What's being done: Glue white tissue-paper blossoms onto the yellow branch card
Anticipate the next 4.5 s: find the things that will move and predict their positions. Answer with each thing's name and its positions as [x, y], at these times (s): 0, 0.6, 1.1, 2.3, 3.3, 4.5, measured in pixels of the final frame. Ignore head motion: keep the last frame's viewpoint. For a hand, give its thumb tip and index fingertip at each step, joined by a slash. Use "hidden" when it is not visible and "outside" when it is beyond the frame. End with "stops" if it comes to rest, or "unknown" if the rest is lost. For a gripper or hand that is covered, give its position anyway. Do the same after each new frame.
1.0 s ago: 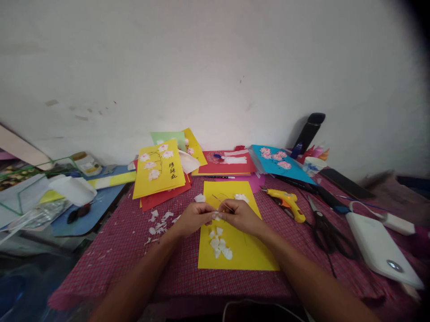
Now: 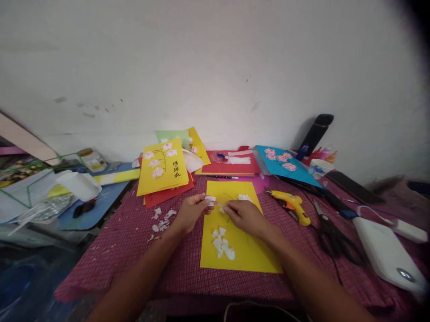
white tissue-paper petal: [210, 201] [212, 203] [212, 205] [212, 209] [213, 210] [207, 203]
right hand: [225, 209]/[229, 216] [226, 209]/[227, 213] [227, 210]/[226, 214] [226, 214]/[230, 218] [225, 213]/[226, 217] [230, 208]/[228, 207]

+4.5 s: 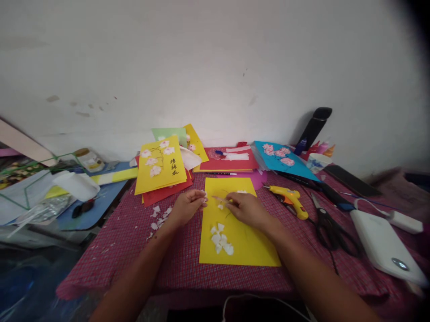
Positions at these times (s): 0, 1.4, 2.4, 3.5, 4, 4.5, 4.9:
thin wooden stick: [221, 199] [222, 195] [222, 196] [222, 197] [222, 197] [218, 201] [228, 190]
white tissue-paper petal: [205, 200] [205, 208] [208, 228] hidden hidden hidden hidden
white tissue-paper petal: hidden hidden hidden [202, 197] [205, 194] [207, 196] [212, 203]
left hand: [207, 200]/[206, 197] [206, 208]/[207, 206] [204, 230]/[214, 208] [199, 202]/[202, 198] [203, 198]/[202, 203] [208, 197]/[204, 200] [211, 204]/[207, 206]

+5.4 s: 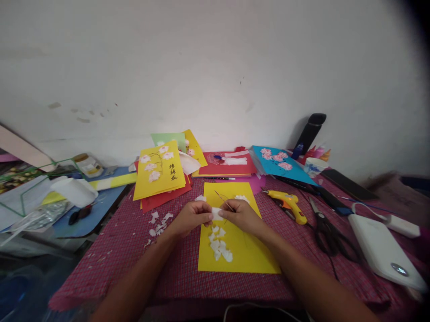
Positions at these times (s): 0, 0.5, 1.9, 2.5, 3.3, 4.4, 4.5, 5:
thin wooden stick: [224, 199] [221, 201] [213, 215] [214, 213] [215, 207] [217, 211] stops
white tissue-paper petal: [216, 214] [215, 214] [206, 203] [206, 203] [207, 204] [208, 210] stops
white tissue-paper petal: hidden [217, 215] [221, 236] stops
left hand: [215, 217]/[213, 216] [215, 216]/[211, 218] [207, 203]/[206, 203] [208, 204]/[207, 204] [208, 205]/[209, 204] [210, 211]/[211, 212] stops
right hand: [220, 212]/[224, 216] [220, 211]/[224, 218] [220, 220]/[230, 226] [218, 219]/[224, 225] [222, 210]/[224, 217] [224, 216]/[225, 217] [223, 214]/[227, 220] [222, 215]/[224, 221]

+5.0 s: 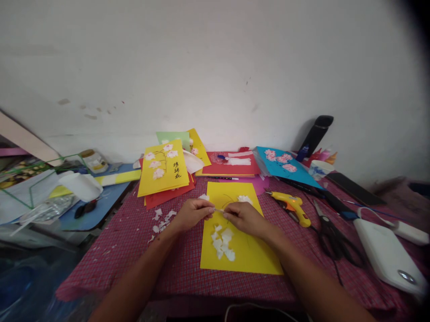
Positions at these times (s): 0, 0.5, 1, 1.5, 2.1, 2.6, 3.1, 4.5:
thin wooden stick: [220, 210] [221, 212] [226, 196] [224, 197] [225, 196] [227, 191] [227, 192] [221, 208]
white tissue-paper petal: [214, 209] [213, 210] [208, 209] [213, 234] hidden hidden hidden hidden
white tissue-paper petal: [227, 235] [227, 235] [227, 235] [227, 235] [227, 235] [227, 227] [227, 222] [214, 204]
left hand: [214, 210]/[215, 211] [214, 210]/[214, 212] [211, 208]/[210, 210] [211, 235]/[217, 232] [225, 226]/[225, 229] [222, 231]/[223, 218] [225, 222]/[224, 224] [212, 206]/[215, 202]
right hand: [225, 215]/[227, 220] [225, 217]/[222, 218] [231, 204]/[230, 206] [230, 205]/[233, 211] [231, 205]/[233, 209] [231, 199]/[232, 205] [231, 198]/[232, 206] [226, 212]/[223, 216]

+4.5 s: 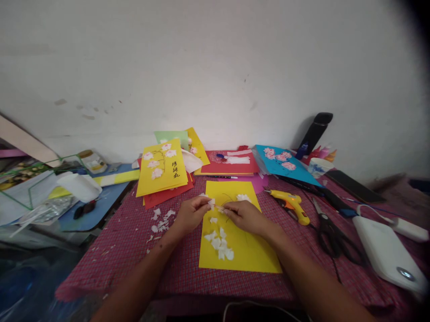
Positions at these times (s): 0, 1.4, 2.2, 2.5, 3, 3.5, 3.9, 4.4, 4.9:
thin wooden stick: [219, 207] [219, 209] [219, 209] [222, 200] [225, 196] [223, 197] [221, 203] [217, 204] [216, 211]
white tissue-paper petal: [212, 203] [213, 208] [212, 209] [205, 208] [207, 211] [209, 215] stops
left hand: [210, 206]/[213, 202] [213, 208]/[216, 211] [213, 209]/[214, 213] [208, 205]/[210, 208] [219, 234]/[221, 236] [204, 208]/[208, 209] [204, 205]/[209, 206] [205, 210]/[209, 208] [206, 215]/[210, 212]
right hand: [224, 211]/[222, 215] [224, 212]/[225, 218] [224, 213]/[221, 217] [229, 205]/[227, 209] [231, 201]/[233, 207] [230, 202]/[231, 208] [229, 207]/[225, 208] [230, 209]/[226, 207] [230, 214]/[225, 212]

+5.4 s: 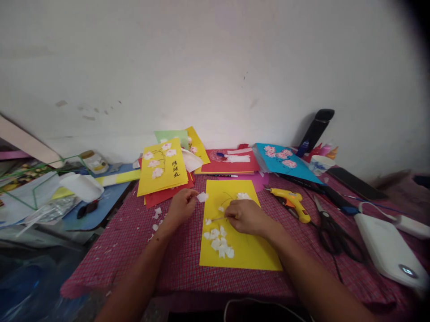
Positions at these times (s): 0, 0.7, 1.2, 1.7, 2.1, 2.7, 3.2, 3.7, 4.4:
thin wooden stick: [219, 218] [226, 226] [222, 224] [225, 219] [223, 204] [220, 203] [220, 202] [220, 205] [219, 208]
white tissue-paper petal: [202, 197] [204, 198] [203, 196] [212, 210] [209, 206] [208, 204] [209, 201] [211, 204] [210, 207]
left hand: [194, 198]/[199, 197] [206, 198]/[204, 204] [202, 193]/[202, 198] [212, 205]/[209, 208] [209, 200]/[207, 203] [207, 198]/[208, 200] [211, 204]/[212, 201] [212, 205]/[211, 205] [213, 207]/[211, 208]
right hand: [232, 218]/[228, 220] [237, 224]/[228, 229] [237, 220]/[229, 225] [242, 216]/[234, 219] [236, 205]/[232, 206] [231, 205]/[228, 206] [231, 204]/[228, 205] [230, 207]/[225, 207] [228, 209]/[224, 209]

